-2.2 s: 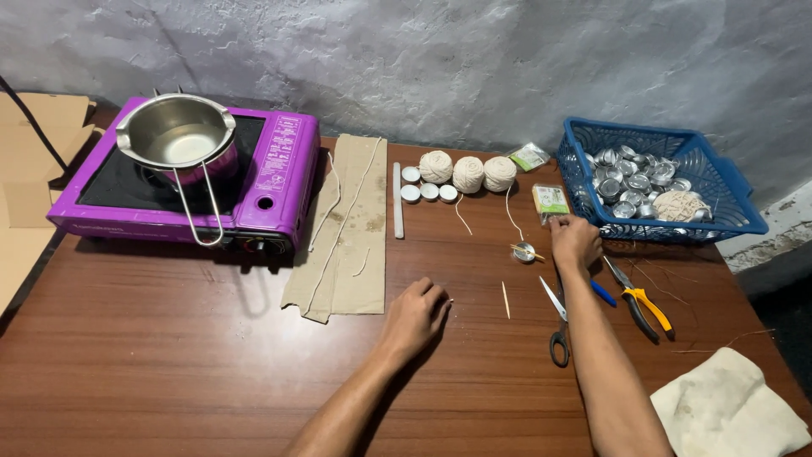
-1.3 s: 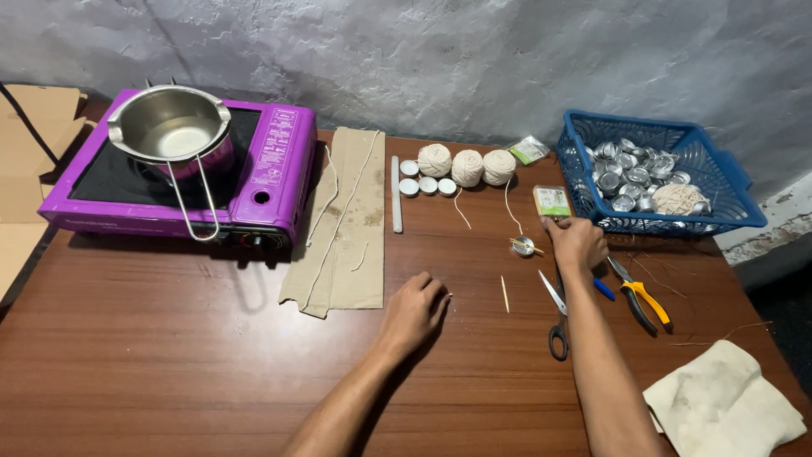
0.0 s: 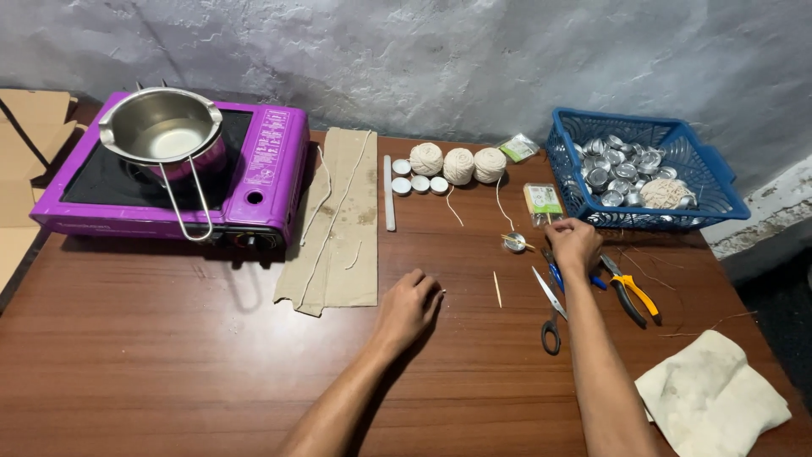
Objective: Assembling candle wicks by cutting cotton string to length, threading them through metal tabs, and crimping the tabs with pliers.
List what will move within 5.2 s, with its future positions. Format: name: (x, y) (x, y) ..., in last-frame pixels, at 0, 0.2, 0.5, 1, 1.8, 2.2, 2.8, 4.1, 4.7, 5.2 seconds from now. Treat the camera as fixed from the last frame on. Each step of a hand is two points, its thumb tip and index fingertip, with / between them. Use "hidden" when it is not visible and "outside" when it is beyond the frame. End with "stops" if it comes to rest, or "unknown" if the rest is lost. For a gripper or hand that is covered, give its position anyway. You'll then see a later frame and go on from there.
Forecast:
wooden toothpick: hidden (551, 219) (551, 223) (550, 222) (555, 226) (516, 274) (474, 294) (472, 304) stops
wooden toothpick: (497, 289) (497, 289) (497, 289) (497, 289) (497, 289) (497, 289) hidden (472, 306) stops
left hand: (440, 296)/(435, 295) (440, 296)/(435, 296) (439, 296)/(435, 296) (439, 296)/(435, 294) (437, 296)/(434, 294) (439, 295)/(434, 294) (439, 292)/(434, 292) (455, 307)/(453, 295) stops
right hand: (547, 229)/(551, 227) (548, 225)/(552, 224) (551, 232)/(554, 231) (551, 232)/(554, 231) (564, 235)/(566, 237) (527, 287)/(532, 290) (482, 301)/(483, 298) (487, 302)/(487, 301) (500, 307)/(503, 305) (492, 310)/(497, 308)

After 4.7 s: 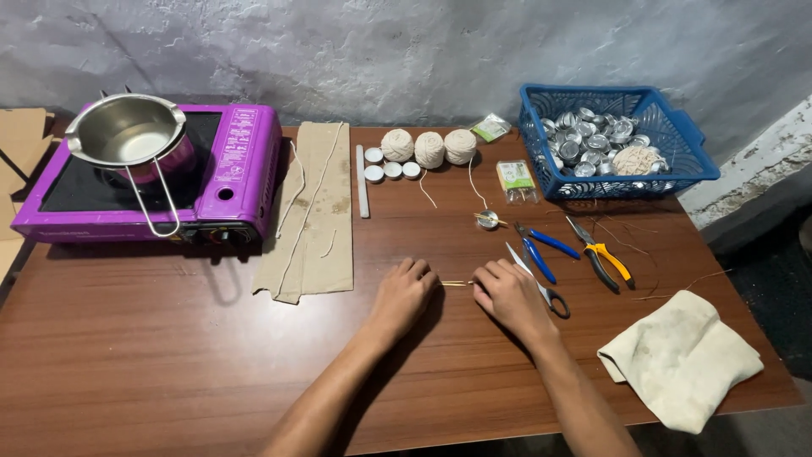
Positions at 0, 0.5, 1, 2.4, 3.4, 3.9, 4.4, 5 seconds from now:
wooden toothpick: (454, 283) (453, 284) (448, 283) (442, 285) (446, 288) (442, 289) stops
wooden toothpick: (454, 286) (453, 285) (448, 287) (443, 289) (446, 291) (442, 291) stops
left hand: (435, 284)/(432, 284) (430, 286)/(429, 280) (430, 300)/(426, 283) (433, 293)/(440, 283) stops
right hand: (475, 284)/(479, 281) (468, 288)/(473, 285) (461, 288)/(468, 288) (454, 287)/(450, 286) (454, 288)/(448, 288) (446, 290)/(442, 290) (447, 295)/(440, 285) (444, 296)/(436, 291)

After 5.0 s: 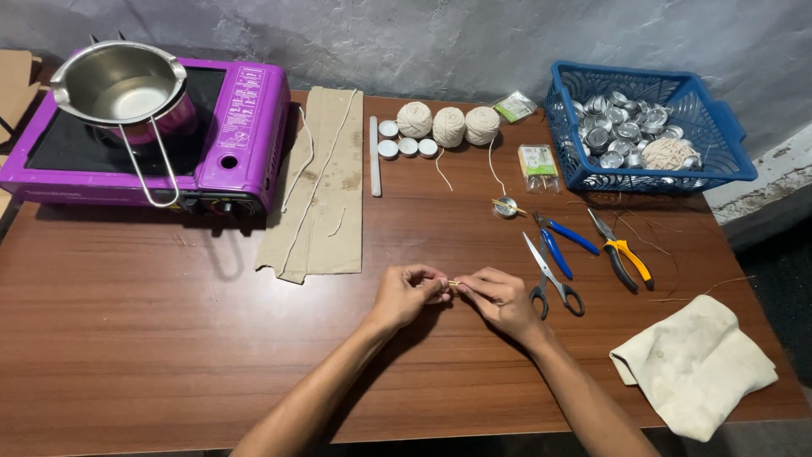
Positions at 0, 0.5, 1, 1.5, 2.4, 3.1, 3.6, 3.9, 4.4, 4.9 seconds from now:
left hand: (447, 282)/(448, 276) (454, 287)/(454, 282) (441, 293)/(445, 290) (446, 295)/(447, 296) (444, 298)/(445, 301) (443, 296)/(443, 298) (446, 294)/(450, 296) stops

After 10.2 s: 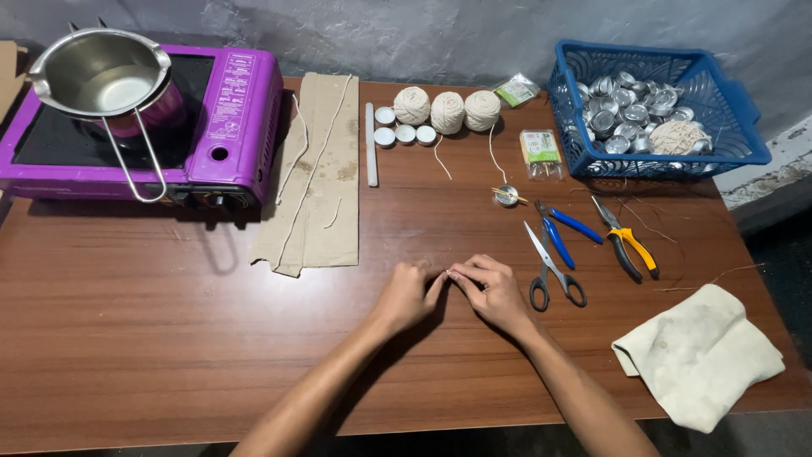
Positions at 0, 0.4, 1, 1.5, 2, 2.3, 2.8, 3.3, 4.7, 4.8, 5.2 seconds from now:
right hand: (454, 275)/(446, 269) (455, 275)/(446, 268) (455, 274)/(446, 269) (479, 259)/(474, 246) (483, 260)/(478, 257) (481, 261)/(476, 259) (486, 262)/(480, 259) (516, 243)/(515, 250) (651, 177)/(647, 170) (662, 173)/(664, 164) (717, 151)/(723, 141)

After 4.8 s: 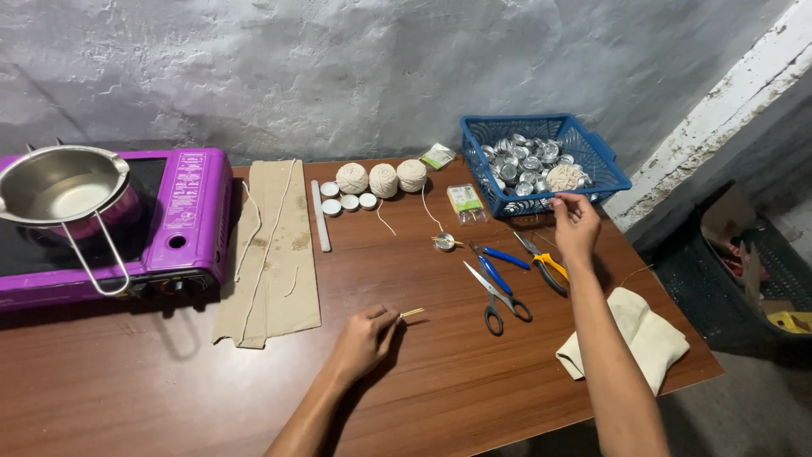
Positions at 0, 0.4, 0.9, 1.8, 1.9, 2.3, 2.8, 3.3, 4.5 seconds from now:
thin copper wire: hidden hidden hidden (549, 348) (549, 351) hidden hidden hidden (462, 380)
right hand: (556, 203)/(556, 196) (584, 181)/(585, 174) (556, 187)/(552, 183) (503, 261)/(500, 254) (497, 259)/(495, 253) (499, 258)/(504, 255) (490, 256)/(490, 252) (469, 269)/(466, 262) (414, 315)/(408, 308)

